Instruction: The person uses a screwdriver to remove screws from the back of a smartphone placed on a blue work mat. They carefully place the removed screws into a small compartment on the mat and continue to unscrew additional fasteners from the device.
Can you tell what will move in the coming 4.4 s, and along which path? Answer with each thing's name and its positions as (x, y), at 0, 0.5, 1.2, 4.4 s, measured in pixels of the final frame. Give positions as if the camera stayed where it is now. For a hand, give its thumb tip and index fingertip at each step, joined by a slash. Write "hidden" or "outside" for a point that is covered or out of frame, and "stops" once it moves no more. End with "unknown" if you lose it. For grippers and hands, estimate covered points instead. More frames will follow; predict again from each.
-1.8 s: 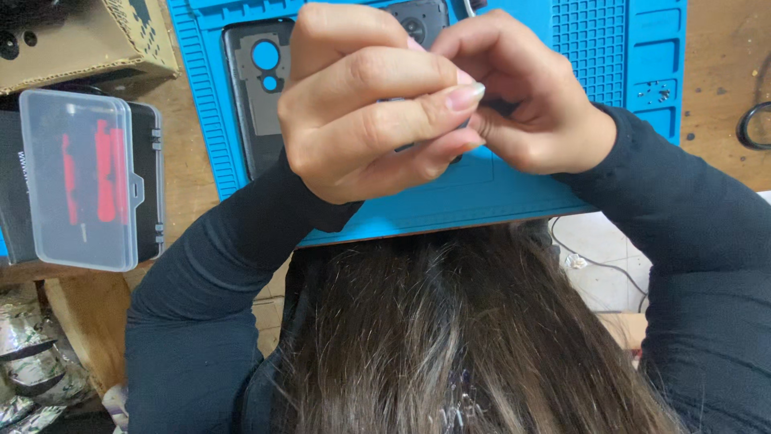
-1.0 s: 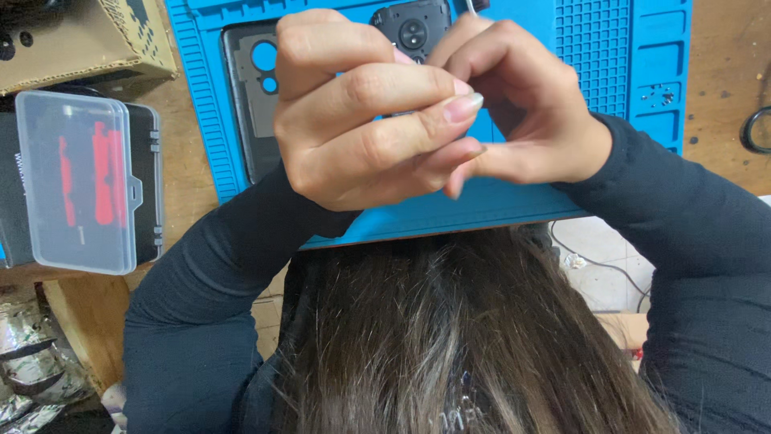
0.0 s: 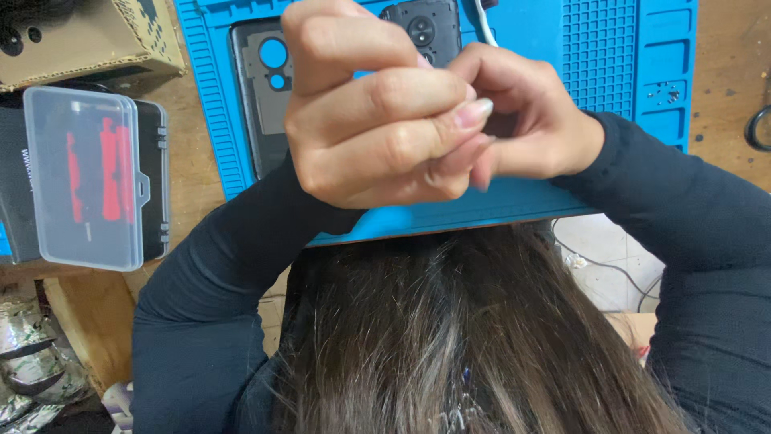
left hand: (479, 142)/(482, 114) (482, 150)/(484, 126) (483, 140)/(484, 115) (401, 111)/(422, 11)
right hand: (456, 171)/(455, 114) (464, 141)/(448, 143) (460, 159)/(451, 127) (438, 132)/(432, 116)

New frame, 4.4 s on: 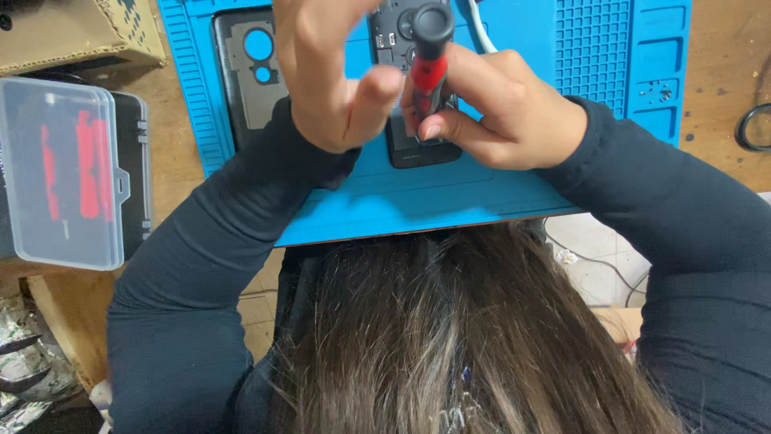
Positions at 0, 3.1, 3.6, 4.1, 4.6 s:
red and black precision screwdriver: (428, 70) (534, 15) outside stops
left hand: (387, 103)/outside (437, 157)/(431, 144) (441, 73)/(429, 76) unknown
right hand: (427, 126)/(421, 109) outside/(541, 2) outside/(529, 4) outside/(524, 5) outside/(524, 4)

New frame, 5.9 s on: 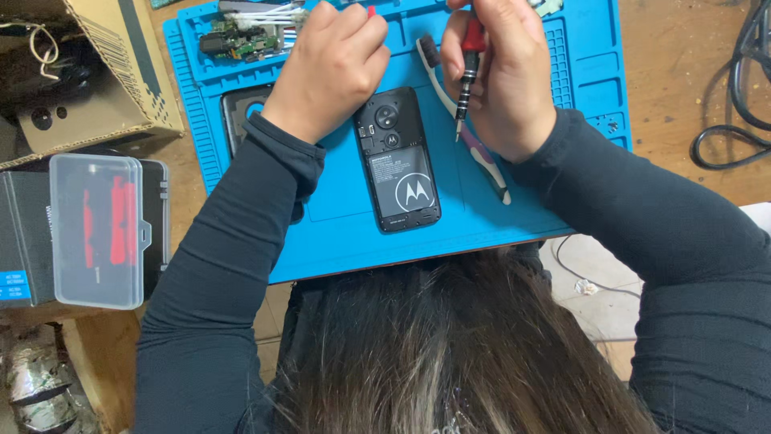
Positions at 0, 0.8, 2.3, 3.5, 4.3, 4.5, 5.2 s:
red and black precision screwdriver: (472, 48) (476, 38) (472, 42) (478, 37) (413, 136) (415, 137) (336, 132)
left hand: (375, 29)/(365, 59) (348, 34)/(331, 34) (362, 39)/(347, 34) (406, 207)/(404, 163) (412, 151)/(417, 100) (414, 150)/(416, 99) (366, 157)/(333, 97)
right hand: outside/(452, 12) outside/(463, 59) outside/(460, 61) outside/(457, 34) (411, 170)/(393, 144) (412, 167)/(401, 148) unknown

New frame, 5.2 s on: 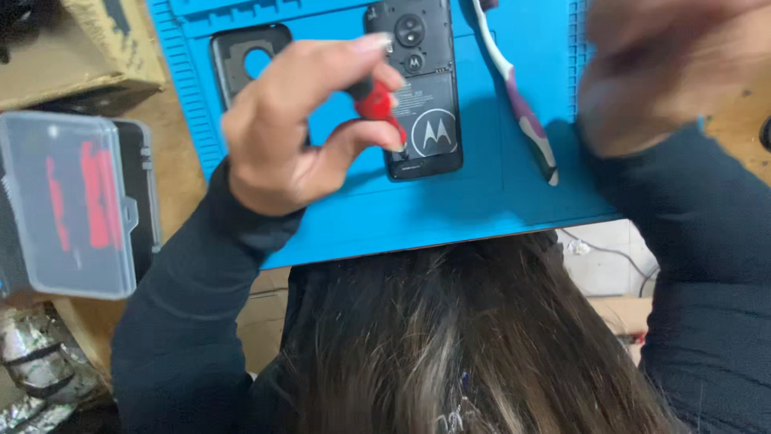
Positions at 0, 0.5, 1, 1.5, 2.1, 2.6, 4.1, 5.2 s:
red and black precision screwdriver: (377, 106) (408, 222) (409, 225) (411, 222) (409, 212) (402, 197) hidden hidden
left hand: (410, 138)/(381, 57) (417, 303)/(410, 276) (420, 287)/(432, 283) (421, 289)/(434, 282) (421, 270)/(425, 272) (401, 257)/(414, 262) (395, 274)/(407, 235) (417, 226)/(436, 178)

